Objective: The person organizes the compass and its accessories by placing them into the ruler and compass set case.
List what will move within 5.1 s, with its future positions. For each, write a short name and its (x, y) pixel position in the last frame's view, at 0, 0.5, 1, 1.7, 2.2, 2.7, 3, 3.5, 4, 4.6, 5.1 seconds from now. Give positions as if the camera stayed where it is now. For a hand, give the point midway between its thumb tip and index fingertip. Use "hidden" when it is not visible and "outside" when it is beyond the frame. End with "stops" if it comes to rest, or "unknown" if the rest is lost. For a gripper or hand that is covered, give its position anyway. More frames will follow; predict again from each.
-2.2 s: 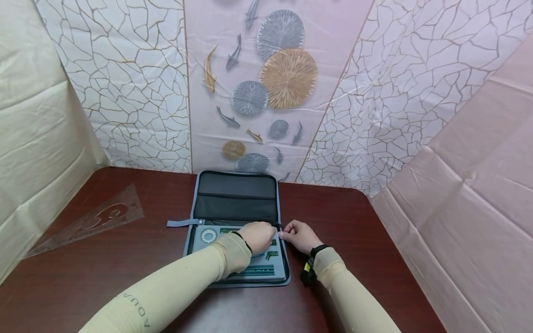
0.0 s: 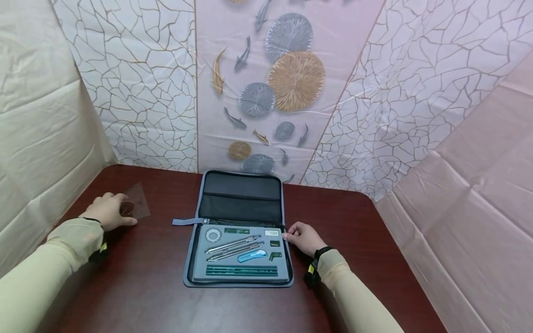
blue zippered compass set case: (240, 228) (240, 228) (240, 228) (240, 228) (240, 228) (240, 228) (240, 228) (238, 230) (234, 235) stops
clear plastic triangle ruler: (122, 209) (115, 211) (115, 212) (117, 214) (131, 215) (136, 215) (137, 216) (138, 225) (145, 202) (227, 171) (244, 166)
left hand: (140, 210) (121, 212) (116, 220) (118, 221) (131, 221) (136, 228) (137, 224) (138, 223) (147, 196) (227, 165) (242, 162)
right hand: (292, 234) (292, 234) (292, 234) (289, 221) (287, 223) (288, 222) (288, 224) (287, 227) (285, 231) stops

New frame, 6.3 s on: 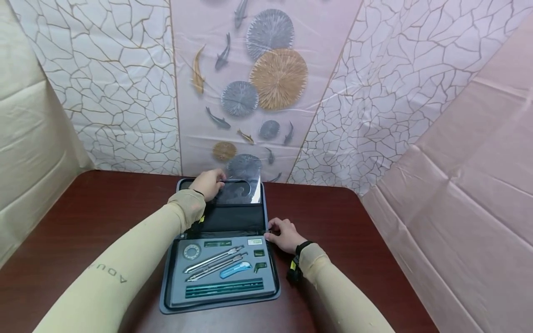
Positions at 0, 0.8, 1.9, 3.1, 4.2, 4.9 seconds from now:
clear plastic triangle ruler: (236, 189) (235, 200) (236, 211) (229, 213) (233, 215) (233, 215)
left hand: (231, 182) (234, 189) (241, 202) (215, 197) (183, 220) (183, 216)

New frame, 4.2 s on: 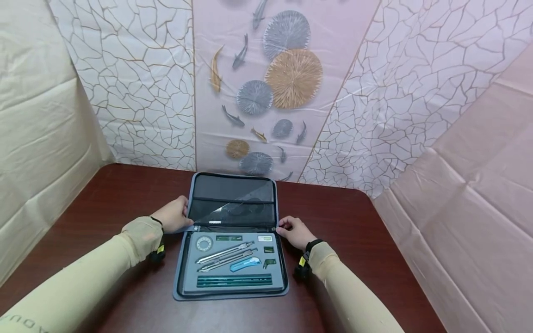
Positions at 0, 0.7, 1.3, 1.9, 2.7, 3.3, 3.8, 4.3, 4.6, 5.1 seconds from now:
blue zippered compass set case: (232, 234) (234, 232) (234, 242) (234, 256) (233, 263) (233, 256) stops
left hand: (197, 214) (197, 210) (194, 218) (189, 235) (196, 257) (205, 241) stops
right hand: (283, 227) (286, 226) (289, 231) (286, 235) (289, 236) (288, 232) (289, 231) (292, 247) (293, 254) (295, 268)

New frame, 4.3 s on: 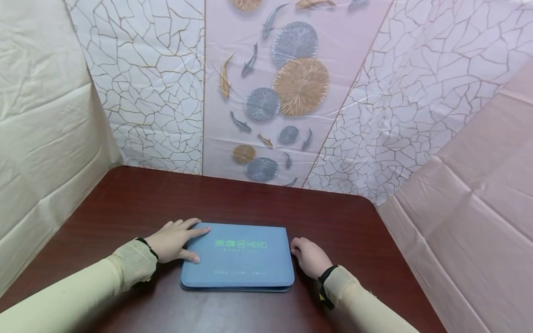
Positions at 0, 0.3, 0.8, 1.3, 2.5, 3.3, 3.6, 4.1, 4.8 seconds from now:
blue zippered compass set case: (239, 255) (239, 255) (239, 255) (239, 255) (239, 256) (242, 240) (243, 230) stops
right hand: (297, 251) (298, 259) (300, 273) (302, 286) (291, 297) (290, 274) (290, 263) (287, 265) (259, 263)

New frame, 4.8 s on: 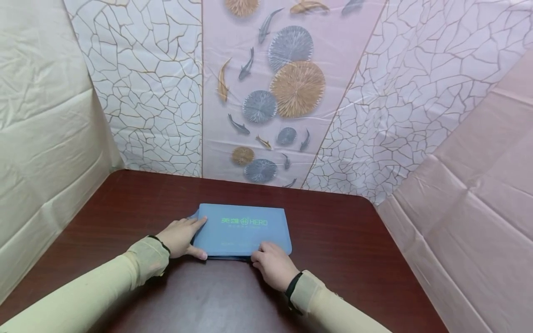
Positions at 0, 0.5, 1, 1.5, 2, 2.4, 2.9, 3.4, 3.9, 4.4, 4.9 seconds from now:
right hand: (259, 263) (237, 262) (236, 262) (286, 232) stops

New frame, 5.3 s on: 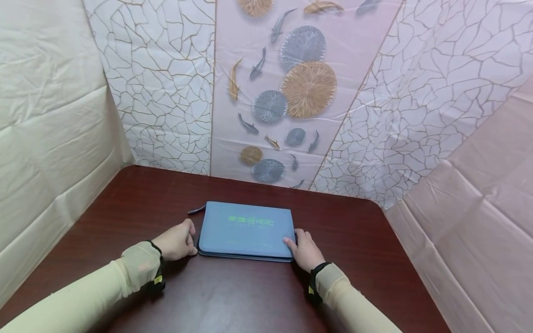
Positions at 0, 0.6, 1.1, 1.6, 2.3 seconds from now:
left hand: (202, 244) (203, 250) (201, 249) (198, 239) (209, 215)

